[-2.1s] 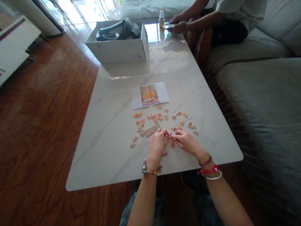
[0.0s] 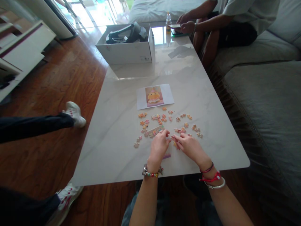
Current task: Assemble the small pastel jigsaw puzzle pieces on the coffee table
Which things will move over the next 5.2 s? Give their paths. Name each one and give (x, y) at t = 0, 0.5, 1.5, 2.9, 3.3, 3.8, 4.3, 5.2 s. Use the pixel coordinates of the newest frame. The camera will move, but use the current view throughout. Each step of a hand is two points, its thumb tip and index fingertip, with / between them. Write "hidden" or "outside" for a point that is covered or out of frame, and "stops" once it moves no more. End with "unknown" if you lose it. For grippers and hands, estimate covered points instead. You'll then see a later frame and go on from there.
small pink-orange puzzle piece: (170, 137) (171, 136) hidden (175, 128) (178, 129) (168, 131) (169, 134) (178, 133)
small orange-pink puzzle piece: hidden hidden hidden (184, 129) (183, 130) (176, 132) (172, 135) (181, 134)
left hand: (169, 141)/(170, 136) (171, 139)/(172, 137) (170, 135)/(170, 135) (174, 130)/(176, 130) (178, 130)/(179, 127) (167, 133)/(170, 131) (167, 137)/(171, 135) (179, 137)/(180, 138)
right hand: (176, 141)/(174, 139) (176, 144)/(173, 137) (174, 144)/(170, 138) (183, 132)/(183, 133) (185, 132)/(183, 131) (181, 132)/(177, 132) (174, 134)/(171, 135) (183, 138)/(180, 134)

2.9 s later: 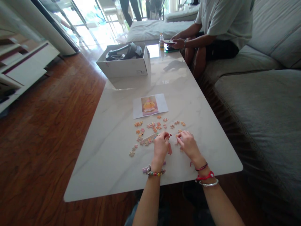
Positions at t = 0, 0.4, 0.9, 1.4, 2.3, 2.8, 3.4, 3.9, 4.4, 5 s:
small pink-orange puzzle piece: (170, 135) (172, 137) (163, 138) (164, 142) (172, 140) (167, 142) (164, 142) (164, 141) (169, 141) (169, 143)
small orange-pink puzzle piece: (178, 136) (178, 137) (171, 139) (167, 142) (174, 141) (176, 145) (182, 149) (182, 149) (182, 149) hidden
small pastel pink puzzle piece: hidden hidden hidden hidden hidden hidden hidden (193, 139) (185, 143) (172, 142)
left hand: (169, 137)/(171, 137) (172, 137)/(173, 134) (162, 140)/(165, 139) (162, 145)/(166, 143) (173, 144)/(174, 145) (165, 144)/(168, 142) (162, 143)/(165, 143) (163, 142)/(165, 142) (167, 143)/(170, 142) (169, 145)/(170, 146)
right hand: (177, 139)/(177, 140) (180, 139)/(178, 138) (175, 139)/(171, 139) (169, 141)/(166, 143) (176, 145)/(174, 140) (178, 145)/(176, 145) (188, 136)/(186, 135) (194, 141)/(192, 140) (186, 144)/(186, 143) (173, 143)/(172, 141)

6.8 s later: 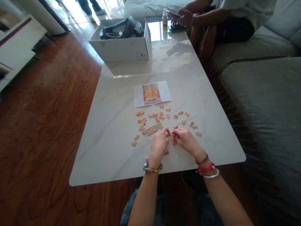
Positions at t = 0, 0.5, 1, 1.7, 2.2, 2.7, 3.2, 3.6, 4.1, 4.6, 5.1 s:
small pink-orange puzzle piece: (170, 134) (169, 134) (169, 135) (169, 135) (169, 136) (169, 136) (169, 136) (167, 134) (169, 133) (168, 117) (138, 113)
small pastel pink puzzle piece: (172, 134) (172, 135) (171, 136) (174, 134) (174, 135) (174, 134) (172, 136) (171, 135) (182, 129) (187, 114) (172, 107)
left hand: (168, 135)/(169, 134) (169, 135)/(169, 135) (168, 135)/(169, 135) (168, 137)/(169, 136) (167, 139)/(170, 137) (168, 139)/(169, 138) (169, 139)/(169, 137) (167, 134)/(168, 134) (170, 133)/(170, 132) (167, 119)/(167, 121) (136, 117)/(137, 118)
right hand: (175, 136)/(172, 137) (175, 138)/(174, 142) (175, 141)/(172, 139) (176, 136)/(173, 138) (176, 138)/(173, 139) (176, 135)/(175, 137) (174, 140)/(173, 139) (174, 141)/(173, 139) (183, 131)/(180, 129) (189, 115)/(188, 117) (172, 108)/(173, 111)

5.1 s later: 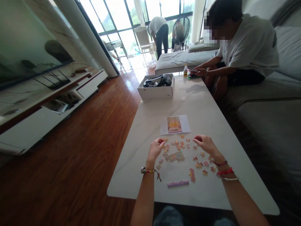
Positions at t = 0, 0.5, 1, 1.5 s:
small pastel pink puzzle piece: (193, 139) (183, 134) hidden hidden
left hand: (164, 143)/(165, 143) (163, 137)/(164, 138) (168, 137)/(169, 138) (169, 138)/(171, 139)
right hand: (193, 140)/(194, 142) (184, 133)/(184, 136) stops

